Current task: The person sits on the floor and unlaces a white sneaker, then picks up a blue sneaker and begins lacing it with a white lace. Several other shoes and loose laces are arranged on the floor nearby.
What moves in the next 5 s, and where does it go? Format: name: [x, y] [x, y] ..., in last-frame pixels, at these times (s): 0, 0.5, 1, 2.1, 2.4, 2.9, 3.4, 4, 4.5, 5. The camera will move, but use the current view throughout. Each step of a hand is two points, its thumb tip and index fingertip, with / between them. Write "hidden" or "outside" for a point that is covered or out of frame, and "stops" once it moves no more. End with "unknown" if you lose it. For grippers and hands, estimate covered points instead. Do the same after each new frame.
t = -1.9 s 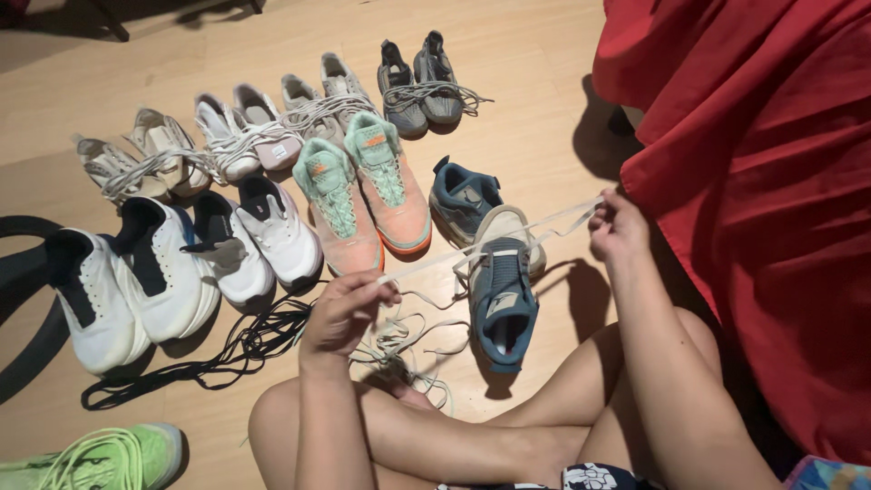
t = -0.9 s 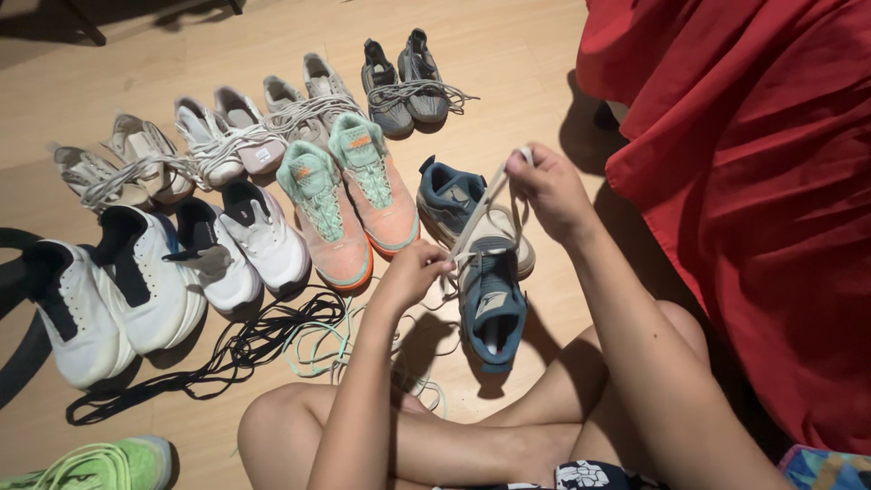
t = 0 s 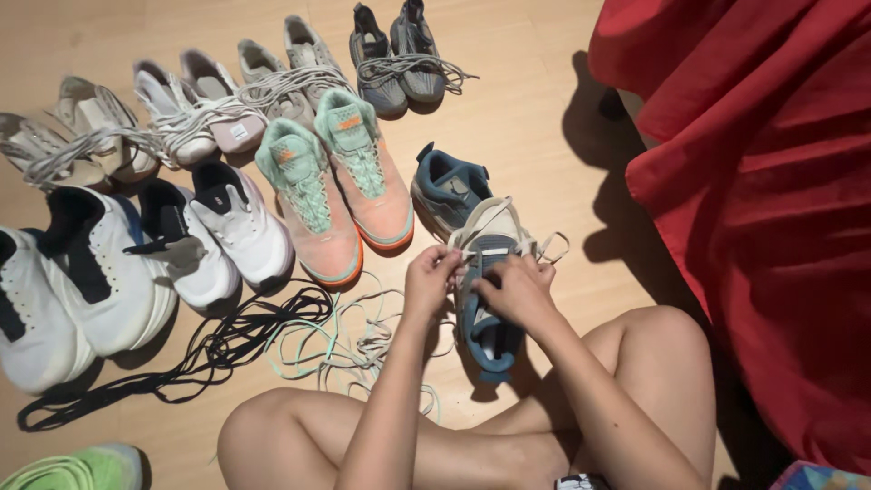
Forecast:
right hand: [480, 288]/[491, 279] [479, 308]/[468, 267] [481, 301]/[477, 262] [481, 273]/[478, 271] [482, 265]/[482, 257] stops

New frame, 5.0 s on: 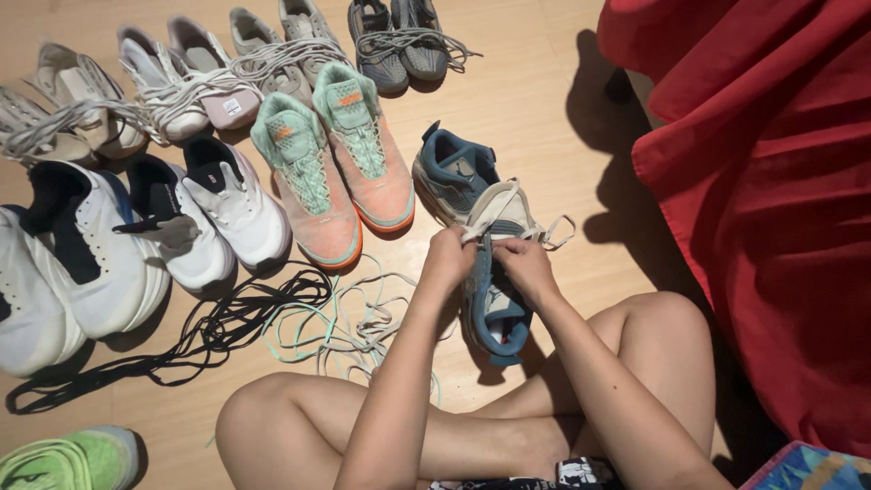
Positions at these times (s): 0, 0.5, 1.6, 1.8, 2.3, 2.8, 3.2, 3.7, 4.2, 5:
white shoelace: [495, 220] [502, 225] [495, 223] [491, 225] [495, 233] [502, 244] [507, 252] [478, 257] [477, 249] [494, 243]
left hand: [472, 240]/[471, 235] [482, 243]/[479, 237] [473, 242]/[470, 235] [471, 244]/[466, 232] [474, 244]/[467, 235] [481, 243]/[474, 229] [493, 236]/[481, 208] [210, 216]/[235, 207] [356, 283]/[340, 254] [484, 247]/[473, 247]
right hand: [494, 249]/[486, 248] [492, 250]/[487, 244] [516, 240]/[508, 236] [494, 248]/[489, 243] [503, 288]/[502, 277] [525, 334]/[526, 336] [534, 306]/[541, 309] [544, 278]/[550, 277] [535, 264]/[541, 264] [499, 258]/[501, 252]

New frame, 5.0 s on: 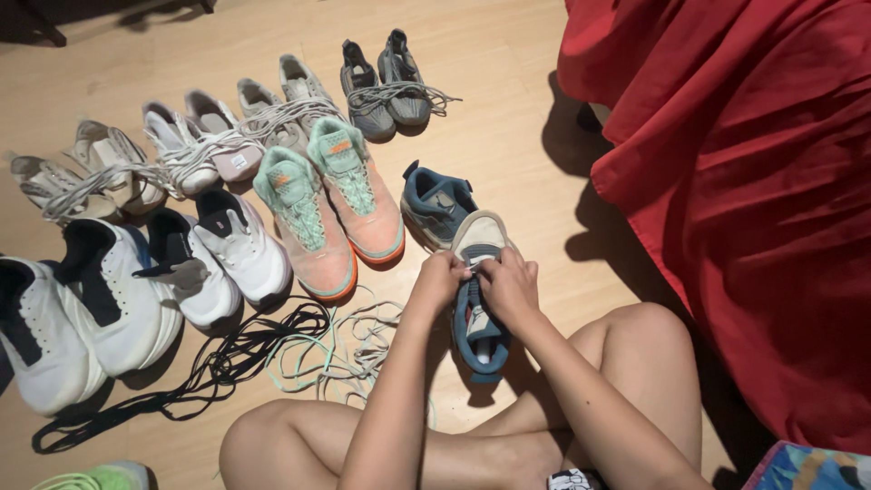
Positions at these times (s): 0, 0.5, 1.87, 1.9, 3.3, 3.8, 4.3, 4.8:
white shoelace: [476, 265] [488, 260] [494, 268] [497, 269] [491, 272] [471, 266] [474, 266] [478, 267]
left hand: [469, 270]/[459, 270] [480, 262]/[474, 261] [457, 262]/[459, 271] stops
right hand: [481, 278]/[483, 272] [498, 288]/[500, 279] [563, 266]/[568, 260] [569, 271]/[573, 265] [569, 270]/[575, 260] [471, 277]/[473, 272] [478, 284]/[477, 272] [480, 274]/[490, 266]

